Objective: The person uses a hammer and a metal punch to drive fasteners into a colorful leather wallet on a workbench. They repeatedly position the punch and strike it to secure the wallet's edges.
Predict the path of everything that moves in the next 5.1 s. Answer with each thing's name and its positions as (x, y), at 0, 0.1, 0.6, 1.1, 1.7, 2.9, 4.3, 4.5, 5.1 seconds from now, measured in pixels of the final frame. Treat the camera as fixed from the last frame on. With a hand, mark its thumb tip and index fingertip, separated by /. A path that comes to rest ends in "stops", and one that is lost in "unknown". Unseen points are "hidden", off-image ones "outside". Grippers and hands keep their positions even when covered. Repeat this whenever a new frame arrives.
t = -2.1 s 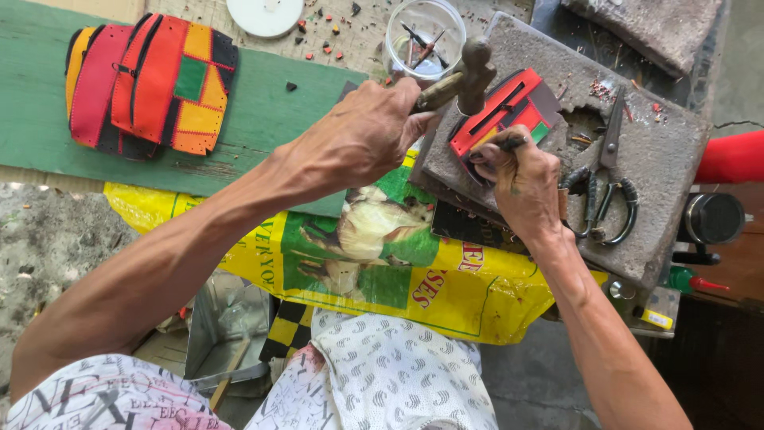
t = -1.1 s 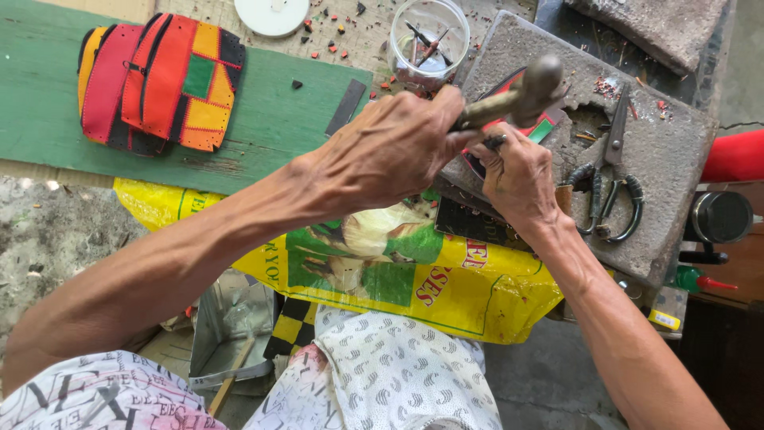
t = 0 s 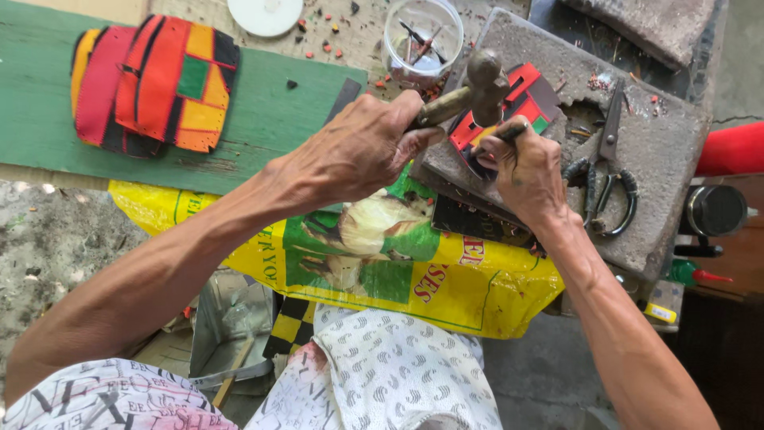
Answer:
ball-peen hammer with wooden handle: (446, 106) (449, 109) (457, 109) (523, 81) (523, 82) (430, 133) (526, 94) (544, 45) (441, 146)
dark metal punch: (506, 133) (504, 134) (502, 138) (493, 142) (494, 140) (510, 145) (496, 147) (499, 153) (515, 149)
left hand: (440, 134)/(414, 127) (439, 134)/(409, 127) (448, 139)/(416, 127) (492, 128)/(457, 121) (507, 113)/(480, 106) (413, 151)/(395, 140) (500, 134)/(466, 121) (520, 119)/(487, 109) (426, 164)/(413, 150)
right hand: (485, 135)/(490, 141) (488, 137)/(493, 142) (483, 139)/(489, 142) (477, 145)/(485, 140) (476, 145)/(479, 133) (497, 143)/(497, 148) (482, 153)/(488, 147) (487, 153)/(488, 144) (496, 144)/(503, 148)

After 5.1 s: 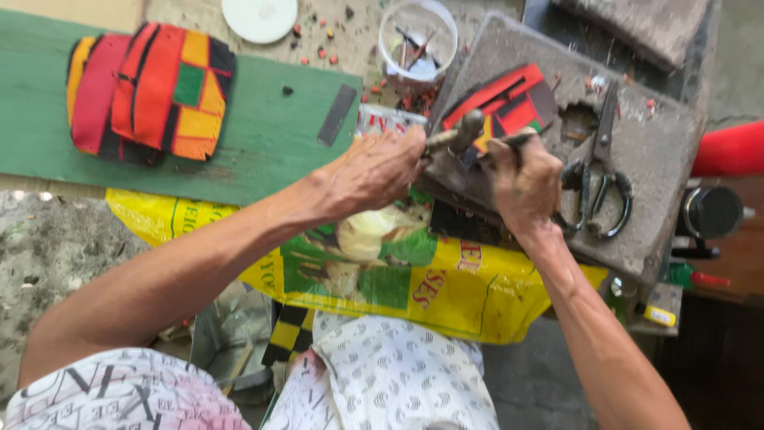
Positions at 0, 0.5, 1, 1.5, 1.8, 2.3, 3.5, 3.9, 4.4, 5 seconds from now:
ball-peen hammer with wooden handle: (437, 141) (434, 102) (425, 84) (363, 137) (339, 157) (352, 155) (482, 108) (505, 89) (532, 6) (434, 114)
dark metal punch: (511, 142) (501, 132) (502, 131) (505, 127) (504, 120) (513, 122) (485, 138) (486, 139) (493, 132) (500, 116)
left hand: (422, 159)/(409, 146) (423, 120)/(407, 126) (422, 109)/(399, 103) (368, 152)/(349, 154) (344, 170)/(334, 173) (354, 169)/(341, 169) (465, 141)/(438, 129) (480, 125)/(450, 114) (537, 68)/(506, 59) (422, 141)/(405, 132)
right hand: (492, 138)/(499, 142) (490, 132)/(490, 136) (486, 131)/(487, 135) (484, 126)/(490, 126) (486, 121)/(492, 116) (494, 121)/(497, 126) (476, 145)/(477, 135) (481, 145)/(477, 134) (484, 139)/(477, 129) (479, 126)/(491, 133)

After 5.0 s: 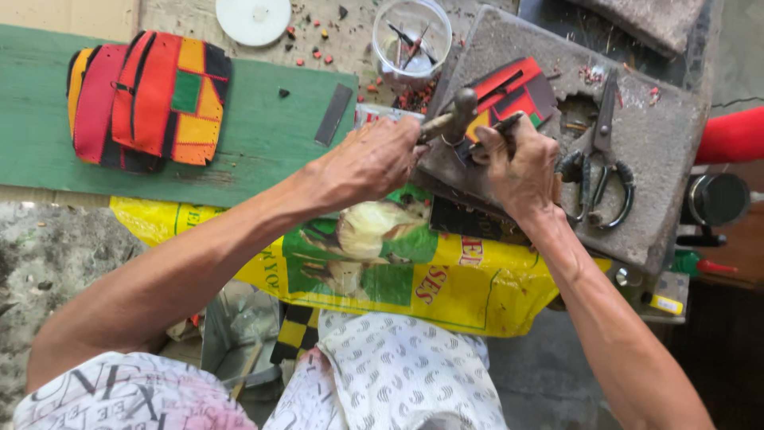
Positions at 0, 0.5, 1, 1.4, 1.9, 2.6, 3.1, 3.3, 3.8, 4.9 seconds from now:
ball-peen hammer with wooden handle: (434, 127) (433, 98) (483, 80) (510, 85) (467, 125) (427, 150) (422, 162) (425, 162) (426, 159) (467, 130)
dark metal punch: (501, 127) (493, 133) (485, 139) (484, 142) (483, 145) (532, 164) (511, 147) (505, 150) (498, 151) (484, 146)
red patchwork leather wallet: (503, 105) (503, 105) (503, 105) (503, 105) (503, 105) (493, 125) (490, 116) (495, 112) stops
left hand: (423, 153)/(406, 145) (426, 121)/(398, 120) (465, 114)/(437, 115) (477, 129)/(451, 119) (463, 138)/(439, 127) (412, 170)/(398, 157) (405, 179)/(390, 168) (405, 179)/(391, 169) (396, 181)/(391, 168) (457, 152)/(431, 149)
right hand: (480, 137)/(493, 144) (480, 135)/(482, 139) (468, 139)/(478, 141) (469, 145)/(473, 135) (471, 146)/(472, 130) (535, 149)/(527, 156) (500, 142)/(498, 147) (490, 147)/(490, 151) (482, 149)/(489, 150) (472, 155)/(478, 138)

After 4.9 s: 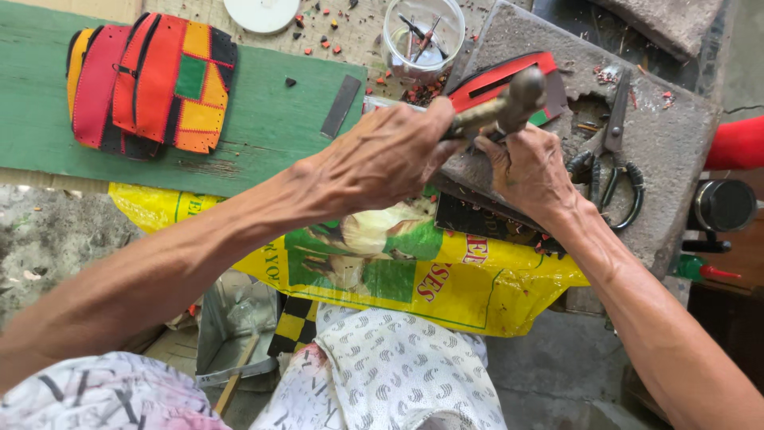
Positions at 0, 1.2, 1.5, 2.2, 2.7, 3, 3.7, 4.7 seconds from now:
ball-peen hammer with wooden handle: (477, 117) (431, 144) (436, 136) (445, 115) (514, 71) (519, 48) (434, 125) (486, 82)
dark metal punch: (492, 135) (512, 137) (508, 129) (495, 133) (492, 127) (497, 127) (512, 118) (487, 127)
left hand: (466, 140)/(438, 136) (411, 164)/(398, 150) (411, 163)/(397, 151) (429, 137)/(404, 133) (488, 114)/(455, 100) (517, 96)/(495, 76) (404, 156)/(397, 145) (473, 114)/(448, 103)
right hand: (479, 143)/(485, 126) (504, 129)/(504, 133) (497, 131)/(495, 135) (480, 132)/(490, 131) (475, 133)/(485, 132) (477, 137)/(480, 121) (499, 125)/(499, 133) (477, 132)/(487, 133)

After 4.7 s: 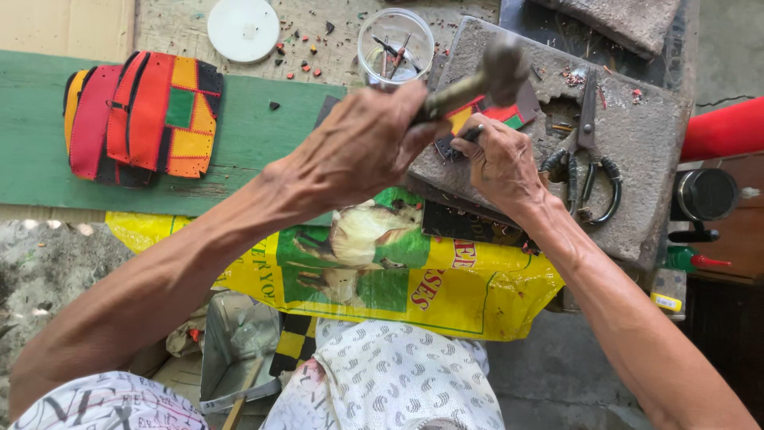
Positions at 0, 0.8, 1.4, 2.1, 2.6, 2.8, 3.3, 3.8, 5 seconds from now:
ball-peen hammer with wooden handle: (456, 93) (265, 182) (259, 191) (259, 191) (259, 191) (259, 191) (259, 191) (260, 187) (389, 127)
dark metal punch: (469, 134) (495, 125) (577, 109) (560, 217) (507, 165) (482, 139) (478, 131) stops
red patchwork leather wallet: (489, 111) (489, 111) (489, 111) (483, 166) (482, 159) (479, 154) (493, 152) stops
left hand: (447, 124)/(423, 114) (302, 187)/(284, 169) (408, 152)/(406, 132) (428, 125)/(453, 125) (434, 141)/(451, 128) (431, 136)/(451, 126) (338, 123)/(352, 107) (317, 174)/(316, 138) (402, 144)/(383, 143)
right hand: (460, 139)/(469, 139) (490, 115)/(494, 136) (566, 89)/(555, 98) (567, 203)/(550, 209) (504, 154)/(496, 158) (469, 135)/(469, 140) (458, 132)/(463, 138) (454, 130)/(461, 137) (450, 132)/(462, 136)

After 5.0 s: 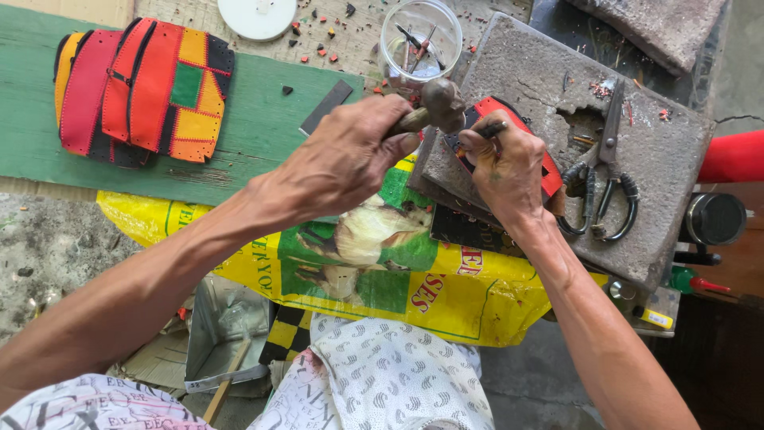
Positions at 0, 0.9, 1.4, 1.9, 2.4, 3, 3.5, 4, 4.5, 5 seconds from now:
ball-peen hammer with wooden handle: (406, 122) (470, 122) (447, 114) (406, 143) (406, 136) (412, 134) (506, 96) (482, 142) (525, 106) (546, 30)
dark metal punch: (487, 129) (483, 136) (474, 136) (507, 137) (500, 147) (497, 149) (495, 144) (499, 155) hidden hidden
left hand: (418, 140)/(397, 138) (465, 128)/(440, 122) (438, 135)/(416, 125) (408, 153)/(388, 149) (415, 144)/(401, 137) (415, 147)/(400, 137) (473, 134)/(454, 117) (472, 158)/(451, 144) (491, 147)/(467, 127) (513, 114)/(482, 100)
right hand: (463, 130)/(475, 135) (462, 133)/(471, 132) (457, 139)/(470, 127) (493, 128)/(490, 137) (485, 143)/(486, 147) (477, 145)/(484, 149) (475, 143)/(484, 146) (478, 141)/(482, 137) stops

